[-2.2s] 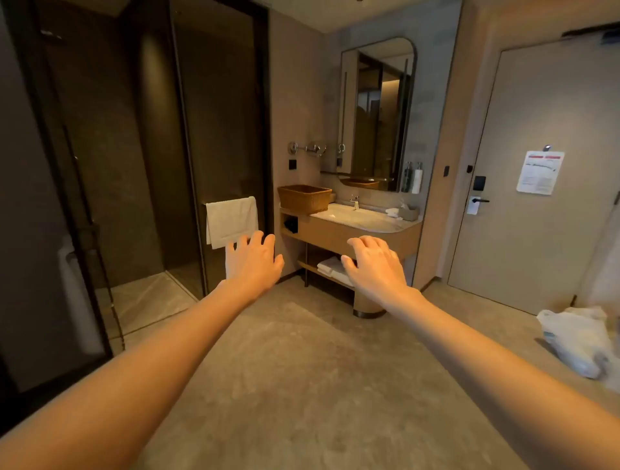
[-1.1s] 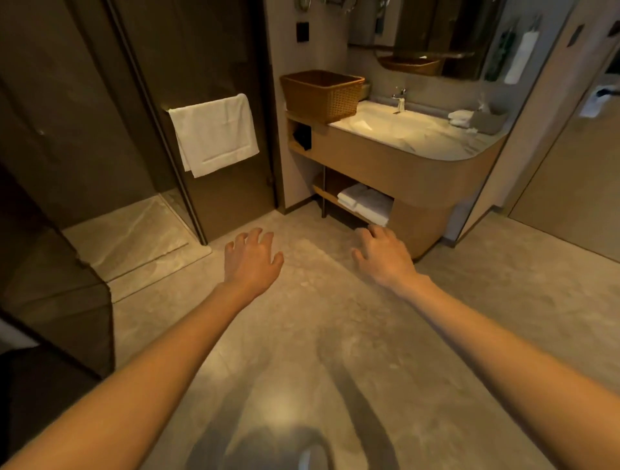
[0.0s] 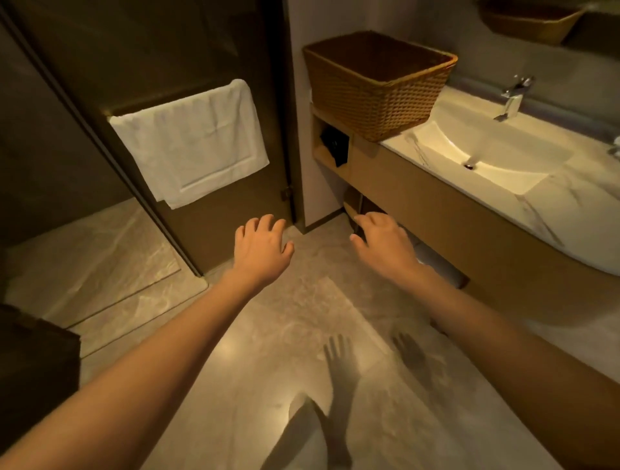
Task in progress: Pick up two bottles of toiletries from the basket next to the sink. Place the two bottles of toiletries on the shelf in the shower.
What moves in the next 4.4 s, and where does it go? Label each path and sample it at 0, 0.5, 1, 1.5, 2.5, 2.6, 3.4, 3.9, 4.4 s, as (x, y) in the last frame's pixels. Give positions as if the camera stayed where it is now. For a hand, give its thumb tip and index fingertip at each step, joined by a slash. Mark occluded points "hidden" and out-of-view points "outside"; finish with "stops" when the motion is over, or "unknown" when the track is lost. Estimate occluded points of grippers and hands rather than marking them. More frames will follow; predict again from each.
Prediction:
green body cleanser pump bottle: hidden hidden hidden (359, 87) (363, 89) (362, 90) outside (288, 11) (177, 117)
green body cleanser pump bottle: hidden hidden (367, 88) (367, 88) (379, 59) (382, 58) outside outside (210, 84)
left hand: (292, 238)/(283, 218) (293, 131)/(286, 119) (321, 56)/(313, 48) (348, 53)/(341, 45) (363, 99)/(352, 100) (367, 99)/(356, 101) (355, 12)/outside (282, 42)/(254, 19) (184, 132)/(142, 120)
right hand: (354, 233)/(358, 216) (343, 118)/(348, 108) (361, 46)/(365, 37) (363, 61)/(368, 53) (367, 77)/(374, 74) (370, 75)/(377, 73) outside (294, 21)/outside (203, 119)/(196, 97)

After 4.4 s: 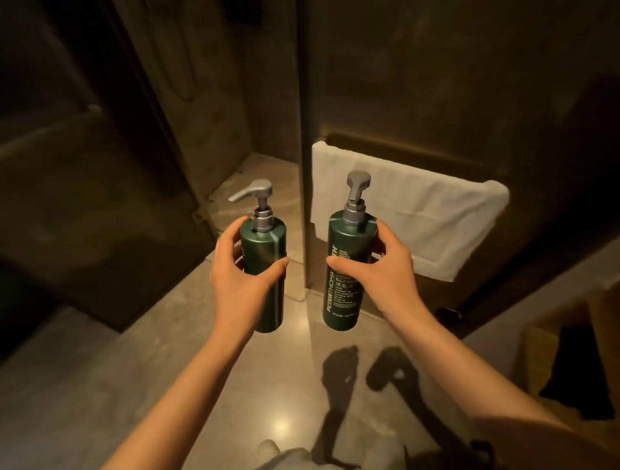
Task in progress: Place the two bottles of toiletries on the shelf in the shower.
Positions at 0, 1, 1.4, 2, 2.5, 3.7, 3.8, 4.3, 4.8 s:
green body cleanser pump bottle: (264, 264) (145, 104) (175, 75) (194, 25) outside outside outside outside outside
green body cleanser pump bottle: (348, 262) (187, 95) (206, 60) (219, 17) outside outside stops
left hand: (289, 262)/(253, 217) (165, 113)/(139, 85) (192, 87)/(173, 68) (205, 35)/(191, 18) outside outside outside outside outside
right hand: (329, 263)/(348, 229) (189, 114)/(199, 90) (214, 82)/(221, 62) (223, 33)/(233, 24) outside outside outside outside outside

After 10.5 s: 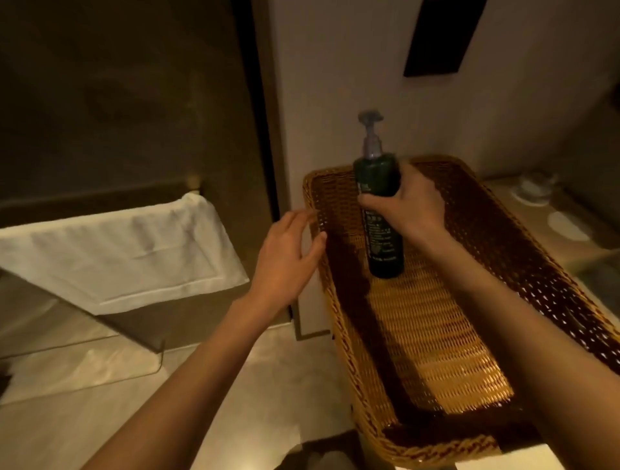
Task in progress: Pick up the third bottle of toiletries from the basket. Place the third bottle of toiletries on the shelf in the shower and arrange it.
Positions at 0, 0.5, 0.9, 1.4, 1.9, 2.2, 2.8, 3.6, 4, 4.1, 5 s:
green shampoo pump bottle: (380, 208) outside outside outside outside outside outside outside outside outside outside
left hand: (326, 230)/(320, 207) (24, 300)/(56, 290) outside outside outside outside outside outside outside outside outside
right hand: (359, 196)/(381, 166) outside outside outside outside outside outside outside outside outside outside

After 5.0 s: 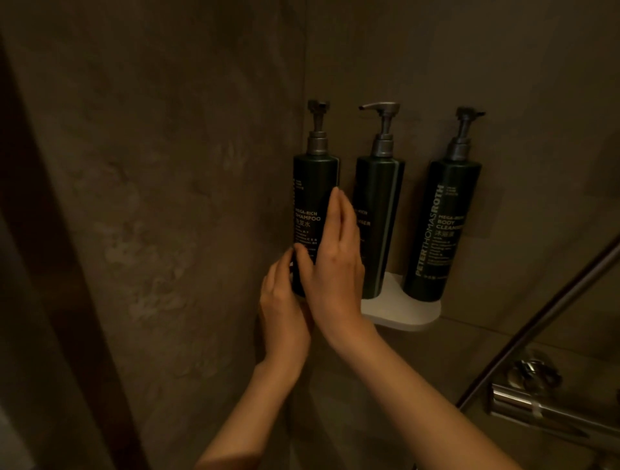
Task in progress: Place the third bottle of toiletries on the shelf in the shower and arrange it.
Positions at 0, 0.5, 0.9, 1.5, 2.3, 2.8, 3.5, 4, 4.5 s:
left hand: (306, 281)/(289, 245) (310, 274)/(294, 239) (325, 255)/(294, 218) (352, 266)/(328, 225) (391, 260)/(356, 220) (401, 251)/(365, 217) (395, 247)/(361, 215) (393, 253)/(362, 218) (391, 252)/(362, 218)
right hand: (303, 241)/(339, 188) (327, 249)/(340, 211) (341, 255)/(398, 220) (393, 264)/(422, 233) (404, 253)/(452, 227) (404, 258)/(448, 231) (409, 259)/(456, 232) (408, 266)/(449, 236) (413, 264)/(450, 238)

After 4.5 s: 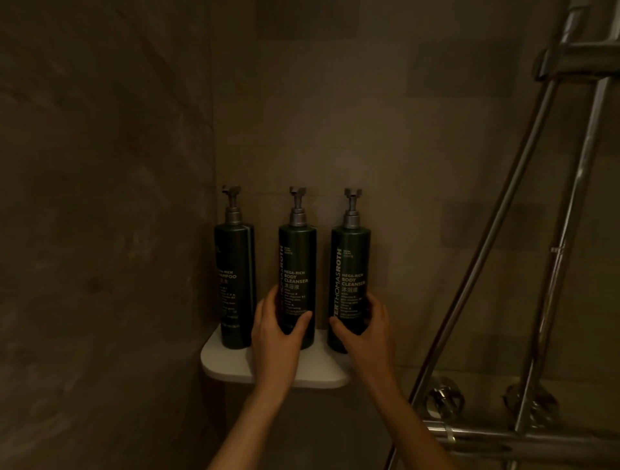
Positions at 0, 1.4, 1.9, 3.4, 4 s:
left hand: (309, 311)/(280, 281) (256, 304)/(220, 278) (256, 304)/(221, 280) stops
right hand: (330, 319)/(357, 289) (276, 306)/(315, 275) (272, 309)/(312, 277) (274, 307)/(312, 279) (277, 307)/(312, 281)

